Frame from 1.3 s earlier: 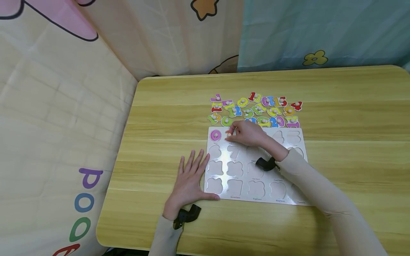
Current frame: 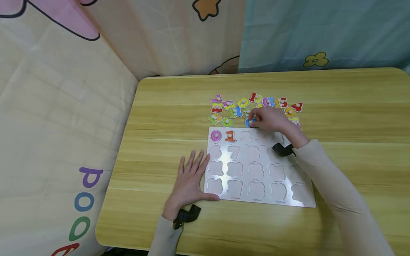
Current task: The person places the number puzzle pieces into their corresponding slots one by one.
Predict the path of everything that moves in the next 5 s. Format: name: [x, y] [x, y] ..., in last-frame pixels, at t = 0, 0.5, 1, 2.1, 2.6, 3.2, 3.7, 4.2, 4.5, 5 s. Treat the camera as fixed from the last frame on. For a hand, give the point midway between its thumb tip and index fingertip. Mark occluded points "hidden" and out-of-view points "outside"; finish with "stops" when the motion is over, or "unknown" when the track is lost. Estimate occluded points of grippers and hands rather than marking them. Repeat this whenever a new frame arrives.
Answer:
blue number 2 puzzle piece: [250, 123] [246, 132] [245, 135] stops
green number 3 puzzle piece: [248, 112] [248, 112] [248, 112] [248, 112] [248, 112] [250, 113] [263, 131] [263, 137] stops
right hand: [249, 123] [247, 133] [245, 137] [246, 123] [247, 112] [251, 113] [263, 131] [263, 138] stops

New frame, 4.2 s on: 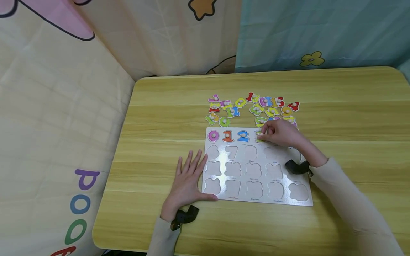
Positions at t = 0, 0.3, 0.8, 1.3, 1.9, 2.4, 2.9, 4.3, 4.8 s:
red number 4 puzzle piece: [294, 106] [294, 106] [294, 106] [294, 106] [294, 106] [294, 106] [294, 107] [273, 137] [273, 137]
right hand: [261, 137] [259, 137] [259, 137] [259, 137] [267, 125] [296, 104] [295, 106] [274, 139] [274, 139]

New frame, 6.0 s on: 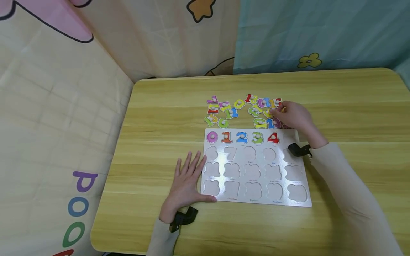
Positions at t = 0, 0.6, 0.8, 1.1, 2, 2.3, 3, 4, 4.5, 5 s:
yellow number 5 puzzle piece: [269, 113] [269, 112] [271, 114] [284, 129] [288, 137] stops
green number 6 puzzle piece: [223, 123] [223, 123] [223, 123] [223, 123] [223, 123] [223, 123] [223, 123] [221, 128] [213, 151] [211, 152]
right hand: [275, 113] [271, 114] [274, 115] [287, 129] [290, 139] [289, 138] [229, 123] [221, 130] [212, 153] [211, 155]

